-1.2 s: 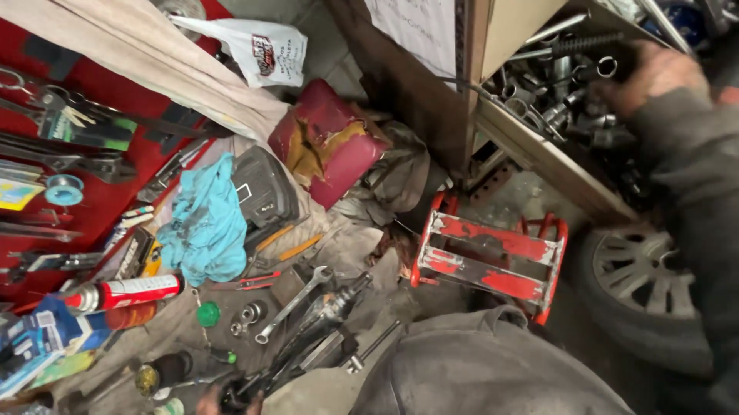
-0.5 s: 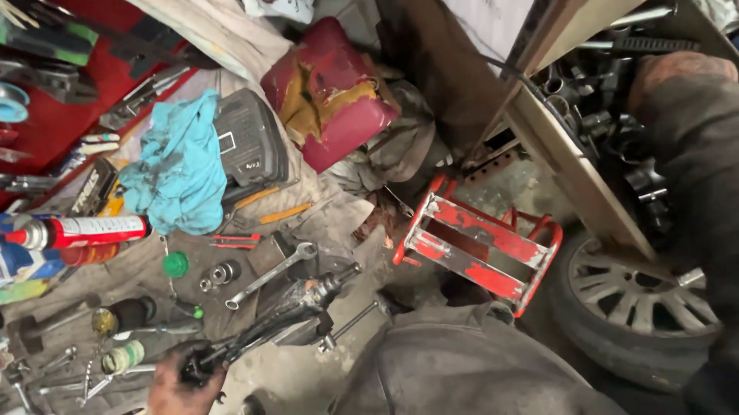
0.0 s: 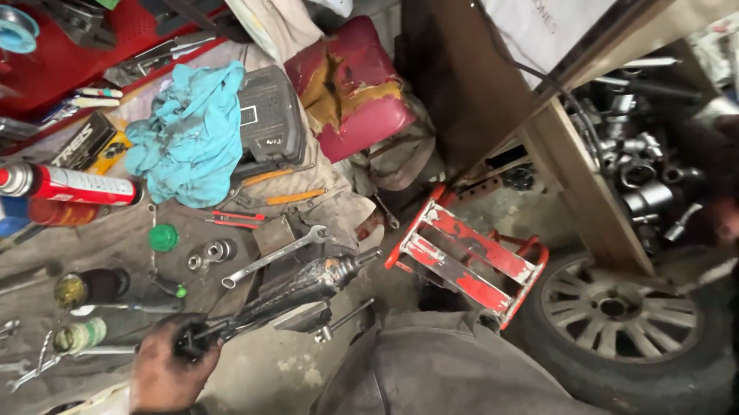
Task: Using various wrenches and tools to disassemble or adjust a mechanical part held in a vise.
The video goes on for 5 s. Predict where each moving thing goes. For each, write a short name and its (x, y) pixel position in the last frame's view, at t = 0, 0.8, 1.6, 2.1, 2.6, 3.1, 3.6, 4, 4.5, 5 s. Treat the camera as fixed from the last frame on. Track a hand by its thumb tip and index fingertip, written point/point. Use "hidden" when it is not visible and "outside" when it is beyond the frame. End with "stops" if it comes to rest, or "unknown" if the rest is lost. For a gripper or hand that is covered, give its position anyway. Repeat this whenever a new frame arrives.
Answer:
large silver socket: hidden (231, 307) (210, 328) (210, 327) (211, 323) (206, 328) stops
black socket: hidden (255, 307) hidden hidden (238, 310) (284, 322) (256, 320) (233, 319) stops
left hand: (219, 342)/(199, 318) (214, 345)/(188, 308) (212, 349)/(188, 309) (215, 351)/(191, 306) (216, 346)/(188, 309) (216, 346)/(195, 316) stops
right hand: (665, 123)/(667, 126) (231, 329)/(246, 292) (226, 344)/(209, 306) (224, 340)/(217, 303) (241, 327)/(234, 296) (277, 349)/(282, 322) (235, 317)/(228, 305) (242, 326)/(220, 295) (237, 333)/(232, 307) (223, 331)/(228, 309)

